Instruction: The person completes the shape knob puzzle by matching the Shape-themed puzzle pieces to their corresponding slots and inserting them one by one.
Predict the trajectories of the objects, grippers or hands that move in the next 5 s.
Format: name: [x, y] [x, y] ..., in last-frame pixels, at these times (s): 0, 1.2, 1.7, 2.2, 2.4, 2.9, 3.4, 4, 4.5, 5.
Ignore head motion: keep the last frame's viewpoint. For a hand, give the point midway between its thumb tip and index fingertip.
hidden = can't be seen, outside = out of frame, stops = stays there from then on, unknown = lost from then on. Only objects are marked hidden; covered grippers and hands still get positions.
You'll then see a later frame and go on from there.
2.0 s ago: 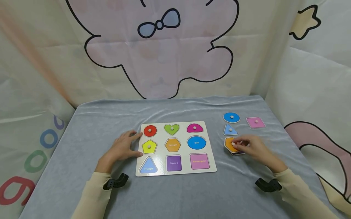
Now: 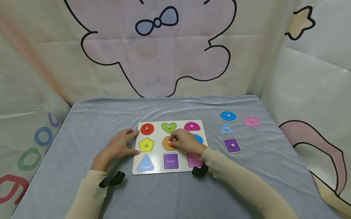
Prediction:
right hand: [171, 144] [171, 144] [170, 144] [175, 141] [182, 137] [203, 131] [217, 128] [225, 121] [229, 117] [231, 114]

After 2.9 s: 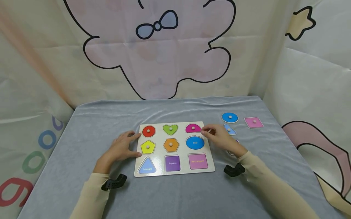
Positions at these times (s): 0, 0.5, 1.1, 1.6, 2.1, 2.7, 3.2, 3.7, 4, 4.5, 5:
blue oval puzzle piece: [230, 117] [230, 117] [230, 117] [230, 117] [230, 117] [230, 118] [229, 118] [227, 117] [225, 118] [218, 121] [211, 126]
right hand: [204, 133] [219, 129] [226, 123] [230, 118] [232, 115] [232, 117] [233, 117] [231, 117] [228, 118] [222, 122] [215, 126]

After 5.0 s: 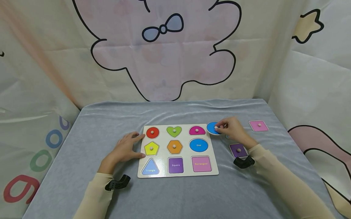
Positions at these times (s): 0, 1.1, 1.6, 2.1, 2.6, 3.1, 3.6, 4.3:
blue oval puzzle piece: [215, 128] [200, 141] [198, 144] stops
right hand: [219, 129] [203, 142] [200, 145] [200, 146] [200, 147] [200, 145] [207, 138] [227, 129]

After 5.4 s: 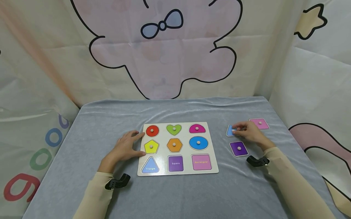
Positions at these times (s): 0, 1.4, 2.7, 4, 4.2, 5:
light blue triangle puzzle piece: [233, 131] [227, 129] [203, 138] [179, 153] [174, 156] [153, 164]
right hand: [236, 131] [231, 130] [207, 140] [181, 155] [175, 158] [155, 166]

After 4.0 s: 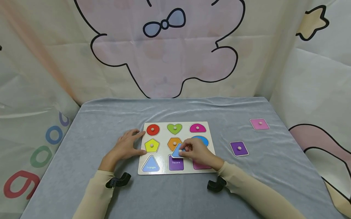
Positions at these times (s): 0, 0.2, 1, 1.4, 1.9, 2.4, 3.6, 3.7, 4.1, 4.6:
light blue triangle puzzle piece: [179, 152] [174, 155] [154, 163] [151, 163] stops
right hand: [182, 154] [176, 157] [155, 165] [151, 166] [151, 167] [150, 167] [175, 156] [179, 154] [195, 146] [213, 141]

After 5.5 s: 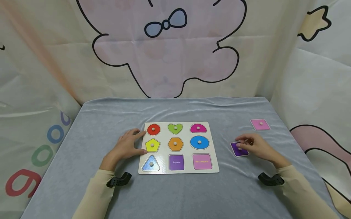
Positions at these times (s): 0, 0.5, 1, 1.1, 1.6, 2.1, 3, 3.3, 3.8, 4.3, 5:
purple square puzzle piece: [240, 149] [239, 149] [240, 149] [239, 149] [239, 148] [234, 147] [215, 152] [209, 152] [198, 155] [190, 158] [181, 162]
right hand: [239, 145] [244, 151] [243, 151] [243, 151] [243, 150] [238, 149] [218, 153] [212, 154] [201, 157] [192, 160] [183, 164]

